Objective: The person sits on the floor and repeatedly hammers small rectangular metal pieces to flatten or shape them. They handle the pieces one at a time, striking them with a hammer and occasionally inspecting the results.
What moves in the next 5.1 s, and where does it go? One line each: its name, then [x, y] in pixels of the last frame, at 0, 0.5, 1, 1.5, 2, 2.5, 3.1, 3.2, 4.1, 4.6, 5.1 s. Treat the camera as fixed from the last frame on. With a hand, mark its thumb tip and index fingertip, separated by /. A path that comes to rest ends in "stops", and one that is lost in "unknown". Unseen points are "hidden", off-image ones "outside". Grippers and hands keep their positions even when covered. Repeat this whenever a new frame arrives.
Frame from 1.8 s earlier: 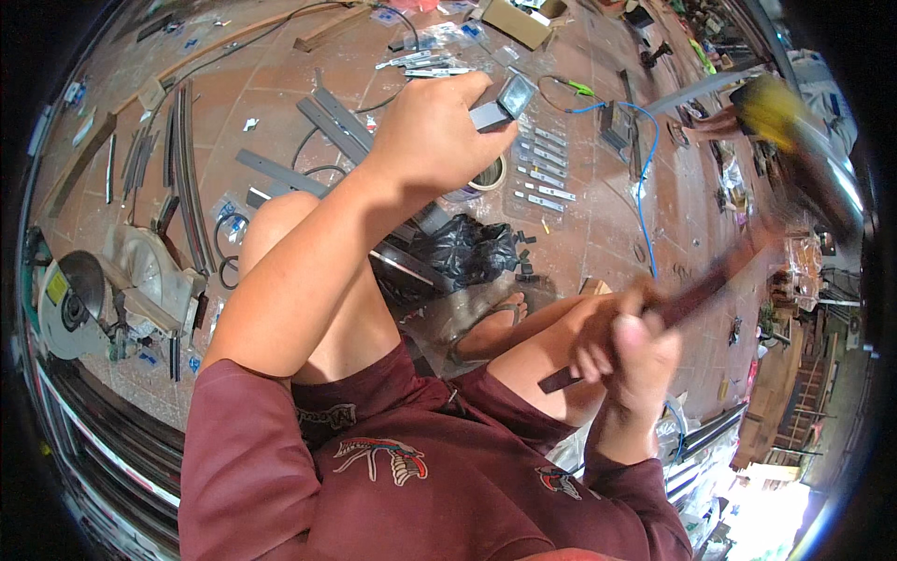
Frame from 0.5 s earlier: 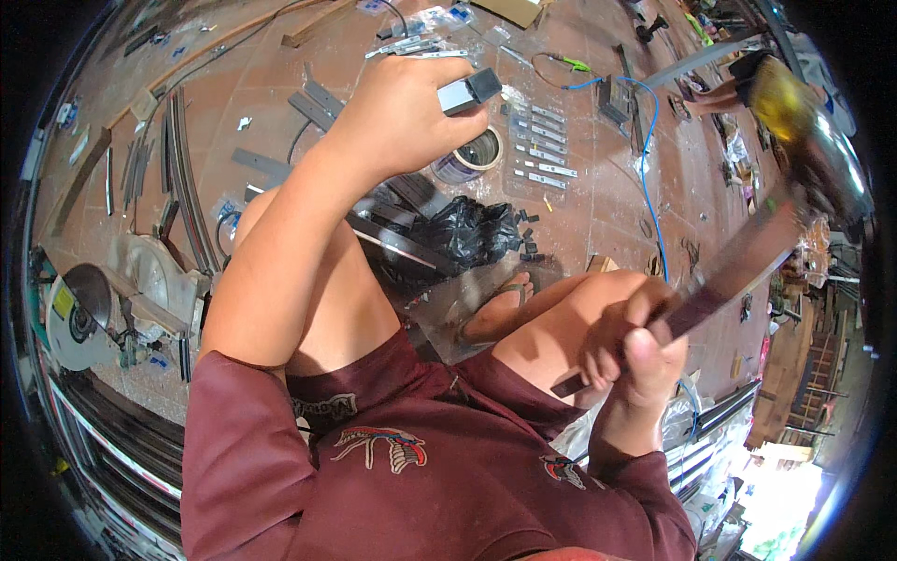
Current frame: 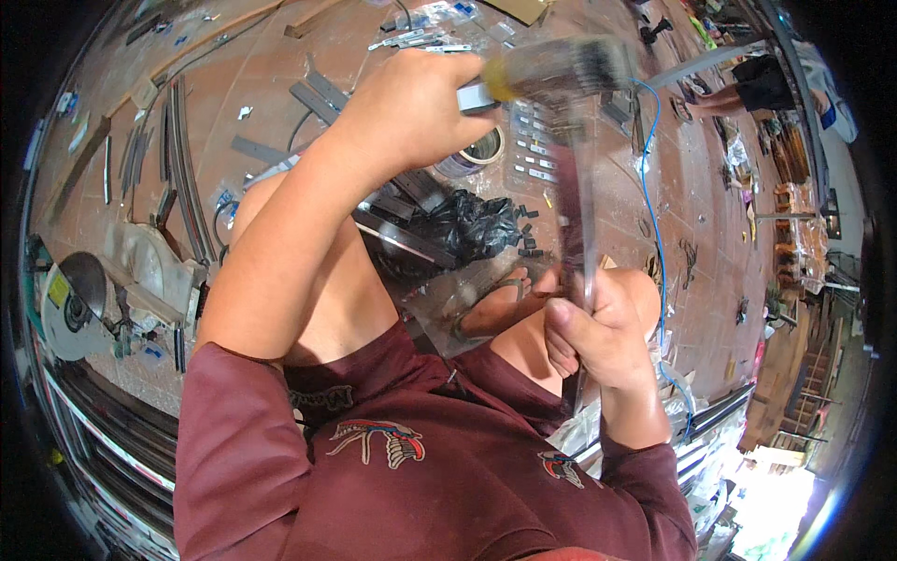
metal-handled hammer with yellow face: [572, 189] [637, 196] [651, 183] [560, 185] [583, 188] [678, 185] [537, 182] [607, 206] [533, 193] [508, 252] [458, 342]
dark grey aluminium profile: [421, 112] [383, 114] [405, 109] [376, 111] [363, 105] [401, 92] [398, 98] [410, 84] [404, 117] [401, 138] [405, 137]
left hand: [489, 114]/[473, 89] [471, 106]/[464, 77] [463, 98]/[456, 73] [466, 94]/[458, 70] [469, 93]/[466, 64] [468, 69]/[456, 52] [467, 72]/[453, 53] [461, 65]/[445, 52] [453, 72]/[435, 59] [443, 39]/[437, 44] [413, 12]/[437, 41]
right hand: [561, 301]/[556, 292] [576, 313]/[559, 283] [541, 324]/[545, 279] [543, 305]/[544, 272] [550, 309]/[539, 292] [557, 313]/[554, 291] [530, 319]/[531, 279] [559, 323]/[556, 284] [521, 308]/[510, 282] [505, 295]/[497, 287] [452, 335]/[453, 310]

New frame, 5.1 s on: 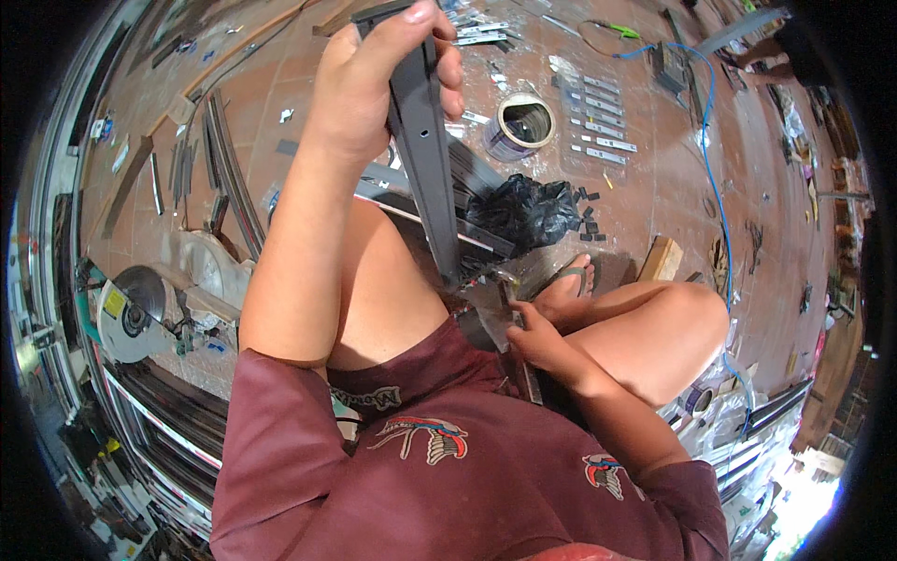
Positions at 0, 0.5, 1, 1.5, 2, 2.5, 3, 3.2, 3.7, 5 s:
dark grey aluminium profile: [423, 140] [415, 136] [480, 78] [535, 105] [607, 151] [569, 137] [588, 143] [585, 152] [608, 167] [590, 141]
black plastic end cap: hidden hidden hidden hidden hidden hidden [589, 233] [609, 207] [702, 127] [625, 97]
left hand: [399, 5]/[441, 29] [243, 26]/[375, 9] [167, 79]/[221, 43] [346, 16]/[333, 18] [606, 157]/[603, 117] [557, 151]/[554, 104] [587, 160]/[569, 105] [579, 168]/[575, 120] [602, 175]/[608, 140] [604, 127]/[599, 86]
right hand: [510, 327]/[512, 300] [496, 306]/[516, 271] [720, 224]/[700, 202] unknown

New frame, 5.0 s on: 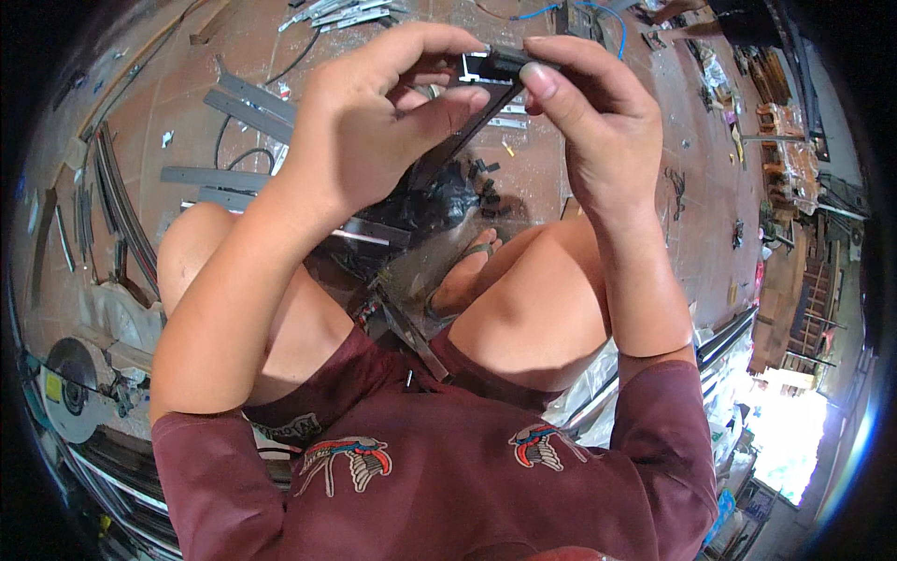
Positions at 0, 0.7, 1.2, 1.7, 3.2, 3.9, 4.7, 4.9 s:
dark grey aluminium profile: [462, 123] [452, 133] [452, 136] [458, 133] [461, 137] [463, 140] [467, 158] [472, 149]
black plastic end cap: [507, 60] [494, 59] [485, 58] [467, 61] [509, 66] [512, 71] [508, 83] [510, 76]
left hand: [479, 102]/[472, 52] [477, 99]/[485, 36] [467, 92]/[473, 30] [454, 89]/[454, 20] [484, 102]/[479, 46] [486, 107]/[485, 54] [490, 111]/[505, 50] [492, 102]/[507, 45]
right hand: [523, 80]/[526, 48] [515, 89]/[512, 58] [503, 89]/[503, 58] [480, 95]/[483, 63] [518, 97]/[538, 74] [525, 99]/[543, 78] [528, 106]/[536, 75] [523, 100]/[530, 67]

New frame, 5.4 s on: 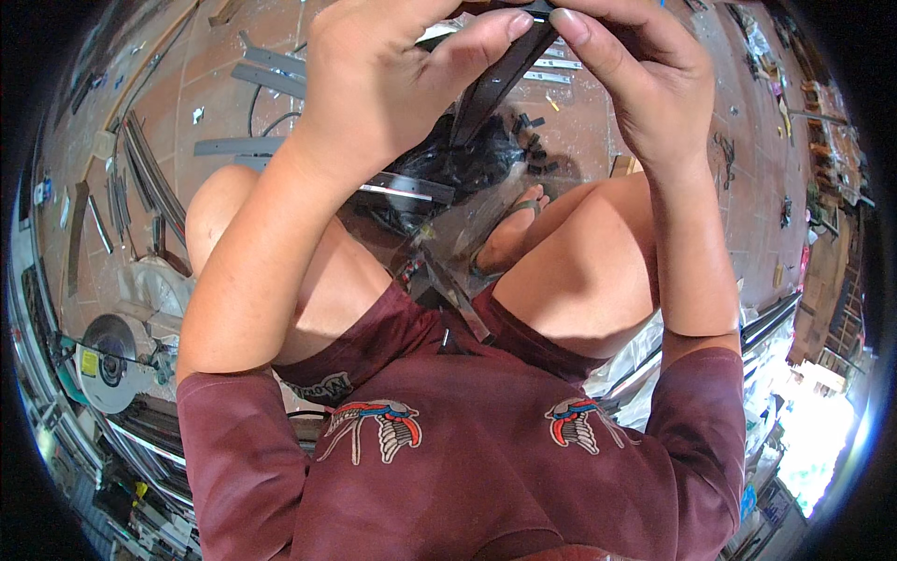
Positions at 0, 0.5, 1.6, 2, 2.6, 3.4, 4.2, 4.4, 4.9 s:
metal-handled hammer with yellow face: [450, 289] [450, 289] [527, 269] [573, 288] [707, 176] [810, 195] [590, 14] outside outside
dark grey aluminium profile: [498, 77] [501, 75] [502, 55] [502, 50] [504, 58] outside outside outside outside
left hand: [507, 19]/outside [505, 29]/outside [508, 67]/[501, 29] [522, 79]/[496, 51] [528, 84]/[502, 55] outside outside outside outside
right hand: [558, 28]/outside [564, 22]/outside [539, 284]/[540, 253] [588, 314]/[567, 289] [645, 278]/[594, 264] [726, 341]/[690, 310] [610, 180]/[570, 178] [600, 126]/[572, 123] [593, 94]/[559, 90]

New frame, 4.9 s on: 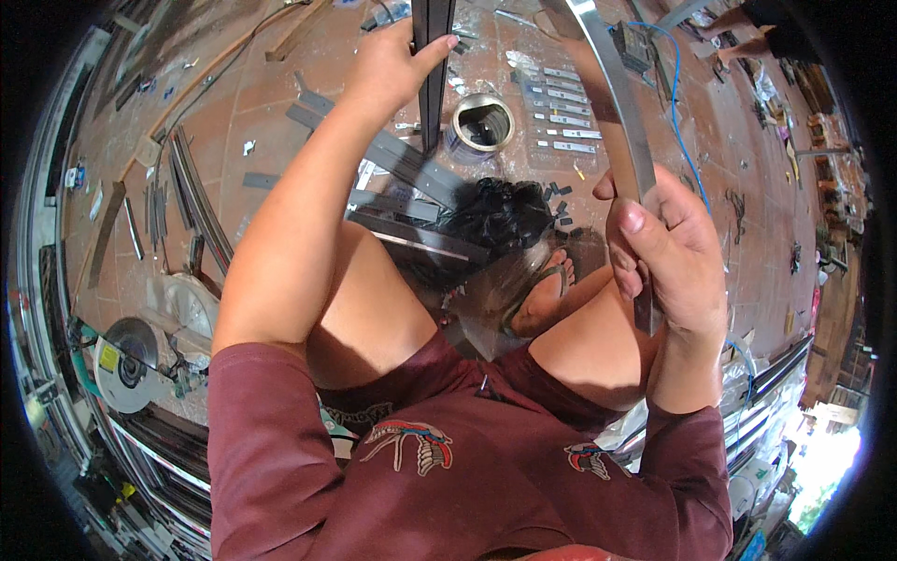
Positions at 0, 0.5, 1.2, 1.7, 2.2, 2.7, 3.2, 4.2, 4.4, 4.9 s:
metal-handled hammer with yellow face: [617, 112] [587, 94] [577, 110] [586, 102] [632, 101] [620, 114] [574, 118] [587, 135] [600, 135] [613, 119]
black plastic end cap: hidden outside outside outside outside outside outside [434, 9] [453, 3] outside
left hand: [458, 44]/[428, 42] [459, 53]/[431, 50] [456, 56]/[431, 49] [459, 58]/[430, 48] [454, 55]/[427, 43] [454, 58]/[428, 49] [455, 57]/[421, 51] [462, 71]/[431, 62] [465, 72]/[429, 62] [451, 53]/[437, 48]
right hand: [624, 197]/[598, 186] [643, 226]/[594, 213] [633, 237]/[595, 211] [633, 203]/[588, 202] [677, 199]/[617, 193] [672, 213]/[609, 198] [647, 212]/[599, 204] [648, 210]/[603, 198] [644, 223]/[600, 210] [659, 225]/[622, 206]

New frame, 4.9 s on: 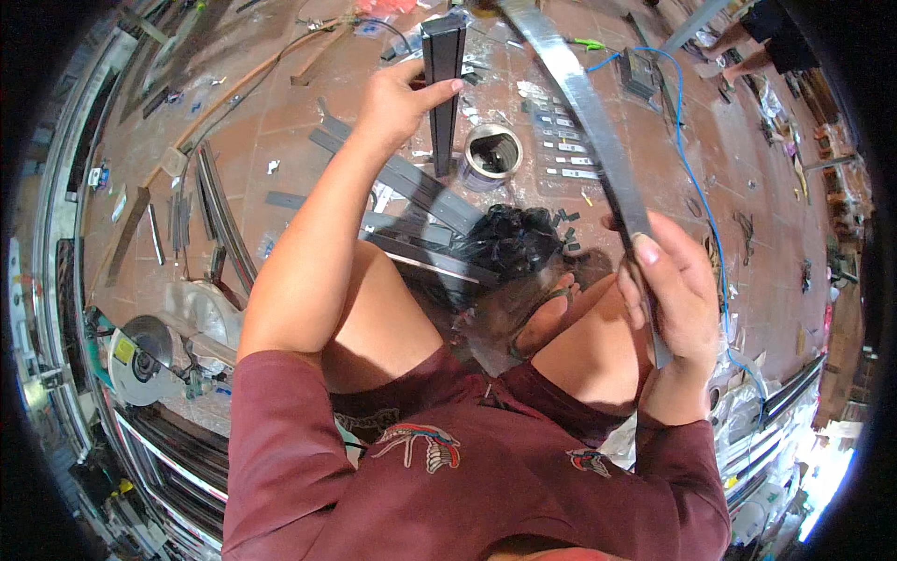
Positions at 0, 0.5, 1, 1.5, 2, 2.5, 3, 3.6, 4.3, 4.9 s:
metal-handled hammer with yellow face: [596, 140] [536, 270] [481, 348] [480, 356] stops
dark grey aluminium profile: [443, 95] [353, 126] [374, 110] [445, 179] [722, 248] hidden hidden hidden hidden hidden
dark grey aluminium profile: [411, 261] [411, 261] [411, 261] [411, 261] [411, 261] [413, 263] [405, 264] [590, 162] [568, 166] [535, 198]
black plastic end cap: [444, 24] outside outside hidden hidden hidden hidden hidden hidden hidden
black plastic end cap: hidden hidden hidden hidden hidden hidden hidden [617, 222] [584, 108] [554, 129]
left hand: [458, 85]/[447, 80] [274, 41]/[352, 86] [333, 52]/[390, 112] [156, 271]/[350, 139] [423, 240]/[415, 223] [463, 285]/[471, 267] [461, 293]/[465, 285] [469, 183]/[468, 146] [543, 159]/[539, 117] [560, 165]/[547, 125]
right hand: [641, 234]/[609, 221] [539, 302]/[532, 299] [479, 371]/[495, 360] [489, 198]/[500, 174] [710, 279]/[712, 280] [609, 348]/[615, 346] [565, 277]/[572, 270] [611, 226]/[615, 220] [604, 118]/[587, 104] [576, 147]/[570, 126]

